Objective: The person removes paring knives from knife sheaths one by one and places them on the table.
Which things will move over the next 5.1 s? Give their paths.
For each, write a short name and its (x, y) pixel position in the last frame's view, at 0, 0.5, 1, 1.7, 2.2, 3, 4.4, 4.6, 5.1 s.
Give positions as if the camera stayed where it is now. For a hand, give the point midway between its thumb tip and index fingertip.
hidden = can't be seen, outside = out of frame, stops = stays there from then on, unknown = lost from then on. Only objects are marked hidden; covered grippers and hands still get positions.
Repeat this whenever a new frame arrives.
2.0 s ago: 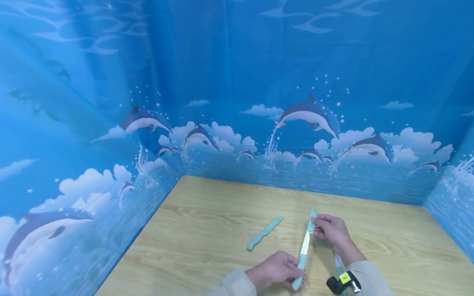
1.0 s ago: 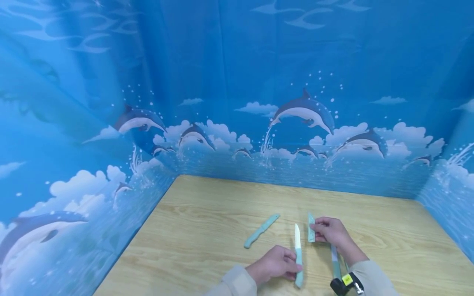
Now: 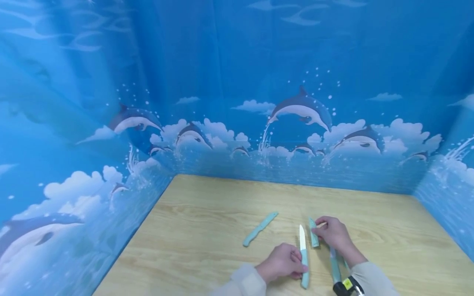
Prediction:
mint green knife sheath: (313, 234) (315, 238) (315, 240) (315, 246) (315, 245) (315, 246) (318, 247) (317, 248) (317, 252)
right hand: (314, 229) (315, 234) (317, 237) (316, 243) (318, 245) (321, 247) (323, 244) (321, 245) (319, 235)

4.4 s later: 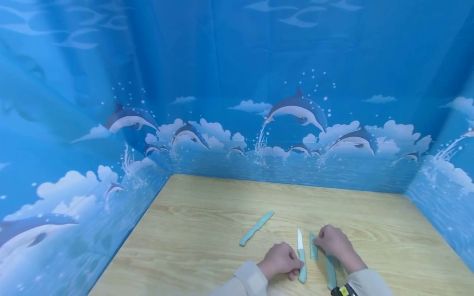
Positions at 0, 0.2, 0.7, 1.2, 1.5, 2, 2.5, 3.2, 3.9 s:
left hand: (301, 268) (300, 268) (301, 267) (299, 266) (296, 263) (292, 257) (282, 249) (270, 241) (257, 235)
right hand: (318, 243) (316, 244) (314, 234) (305, 231) (300, 230) (295, 228) (290, 228) (284, 227) (277, 223)

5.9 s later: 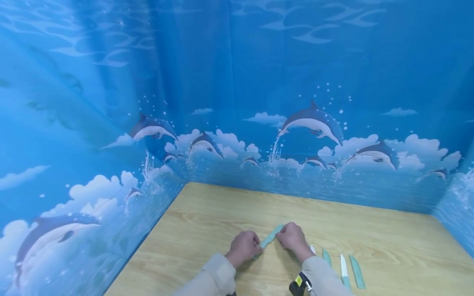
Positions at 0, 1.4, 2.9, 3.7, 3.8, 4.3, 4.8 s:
paring knife with mint green handle: (264, 244) (266, 244) (272, 240) (274, 241) stops
mint green knife sheath: (275, 234) (276, 232) (276, 222) (279, 222) stops
left hand: (260, 248) (264, 253) (270, 251) (273, 250) (273, 251) (275, 252) (279, 253)
right hand: (279, 237) (278, 235) (280, 222) stops

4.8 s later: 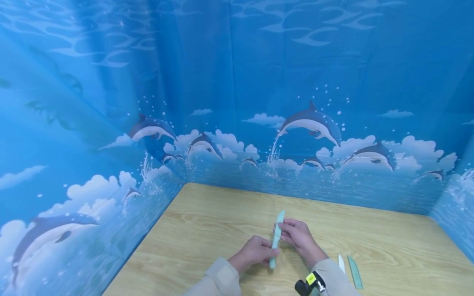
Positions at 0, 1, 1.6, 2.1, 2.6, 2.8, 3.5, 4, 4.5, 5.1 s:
paring knife with mint green handle: (276, 243) (279, 246) (279, 249) (281, 251) (282, 249) (282, 249) (280, 249) (282, 250) (283, 251) (284, 253)
left hand: (278, 254) (281, 254) (282, 259) (284, 261) (288, 256) (287, 256) (284, 258) (286, 259) (288, 260) (288, 262)

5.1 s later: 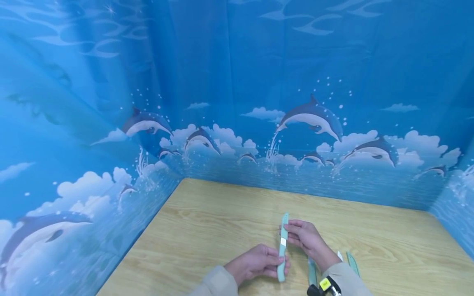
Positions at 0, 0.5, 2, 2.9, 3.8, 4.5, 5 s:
left hand: (287, 260) (286, 261) (288, 266) (288, 267) (288, 270) (290, 271) (290, 273)

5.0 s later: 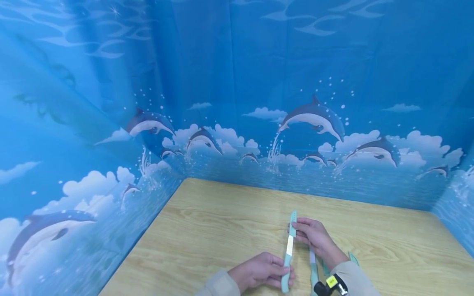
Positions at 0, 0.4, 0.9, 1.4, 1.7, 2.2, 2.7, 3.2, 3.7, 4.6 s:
paring knife with mint green handle: (288, 258) (287, 261) (284, 261) (283, 258) (283, 256) (281, 254) (279, 251) (278, 250) (278, 253) (279, 257)
mint green knife sheath: (293, 224) (295, 223) (297, 223) (300, 224) (300, 223) (302, 224) (301, 226) (298, 234) (297, 237) (298, 244)
left hand: (292, 272) (291, 274) (289, 272) (287, 268) (286, 266) (283, 262) (281, 259) (279, 259) (278, 247) (279, 254)
right hand: (293, 222) (294, 221) (297, 222) (300, 223) (301, 222) (302, 223) (302, 225) (298, 224) (297, 228) (297, 233)

